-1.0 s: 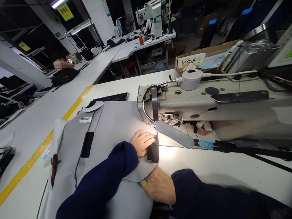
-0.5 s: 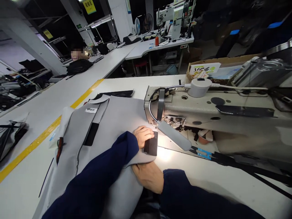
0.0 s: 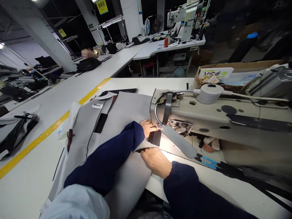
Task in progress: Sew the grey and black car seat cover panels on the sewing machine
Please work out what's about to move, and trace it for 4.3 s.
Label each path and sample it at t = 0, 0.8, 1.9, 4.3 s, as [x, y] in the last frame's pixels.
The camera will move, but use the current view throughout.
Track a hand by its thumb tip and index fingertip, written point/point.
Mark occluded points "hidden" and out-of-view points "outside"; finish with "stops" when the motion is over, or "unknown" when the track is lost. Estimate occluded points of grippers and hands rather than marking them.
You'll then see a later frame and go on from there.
left hand: [154, 133]/[157, 130] [142, 149]/[153, 145] [151, 136]/[156, 133] [128, 182]/[130, 165]
right hand: [147, 161]/[141, 156] [152, 172]/[147, 163] [154, 146]/[150, 143] [142, 191]/[137, 188]

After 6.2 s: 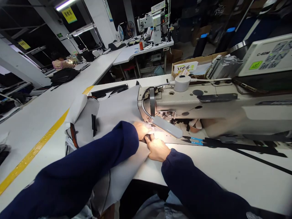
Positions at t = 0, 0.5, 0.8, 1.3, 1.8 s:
right hand: [149, 151]/[146, 137] [150, 148]/[149, 142] [154, 145]/[150, 144] [155, 139]/[151, 137] [151, 151]/[151, 154]

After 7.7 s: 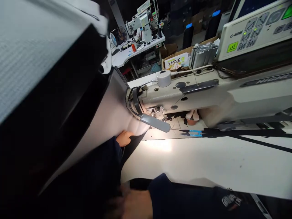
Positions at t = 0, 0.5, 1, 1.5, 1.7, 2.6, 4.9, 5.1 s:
grey and black car seat cover: [89, 122] [93, 128] [90, 137] [95, 146] [93, 146] [101, 136] [97, 135] [95, 137]
left hand: [128, 139]/[132, 140] [126, 141]/[135, 134] [137, 153]/[143, 140] [144, 157]/[148, 144] [146, 157]/[150, 144] [147, 135]/[149, 134] [145, 136]/[150, 128] [133, 140]/[140, 130]
right hand: outside/[109, 209] [115, 201]/[118, 195] [134, 212]/[138, 217] [139, 206]/[142, 208] [141, 201]/[146, 207] [144, 169]/[146, 169] [150, 147]/[149, 146] [158, 149]/[160, 150]

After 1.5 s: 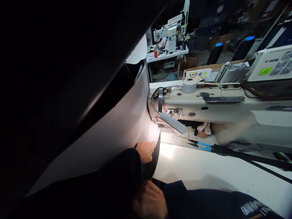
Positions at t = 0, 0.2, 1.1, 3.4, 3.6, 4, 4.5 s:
grey and black car seat cover: [107, 131] [106, 130] [113, 124] [111, 122] [109, 123] [108, 118] [110, 112]
left hand: [148, 153]/[154, 144] [150, 154]/[156, 144] [155, 134]/[157, 135] [153, 135]/[159, 129] [141, 136]/[150, 129] [126, 128]/[138, 130] [119, 128]/[121, 131]
right hand: [135, 197]/[137, 200] [138, 192]/[142, 200] [146, 165]/[148, 165] [157, 146]/[155, 146] [164, 150]/[165, 151] [149, 144]/[150, 146] [157, 147]/[157, 149]

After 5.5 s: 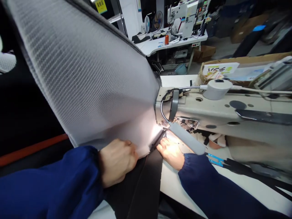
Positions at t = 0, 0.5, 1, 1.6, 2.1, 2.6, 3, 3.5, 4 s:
grey and black car seat cover: [103, 125] [101, 133] [102, 138] [100, 145] [103, 146] [102, 148] [105, 147] [107, 144] [109, 141]
left hand: [124, 160]/[128, 163] [127, 172]/[134, 173] [127, 165]/[136, 165] [131, 188]/[133, 179] [165, 154]/[160, 142] [160, 148]/[162, 145] [168, 148]/[164, 140] [160, 143]/[160, 140] [163, 142]/[163, 137]

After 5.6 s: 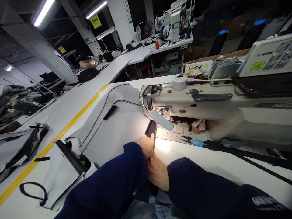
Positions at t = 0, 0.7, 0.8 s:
left hand: [150, 147]/[152, 135] [148, 139]/[153, 135] [149, 137]/[153, 134]
right hand: [148, 168]/[146, 167] [146, 160]/[145, 154] [147, 158]/[145, 151]

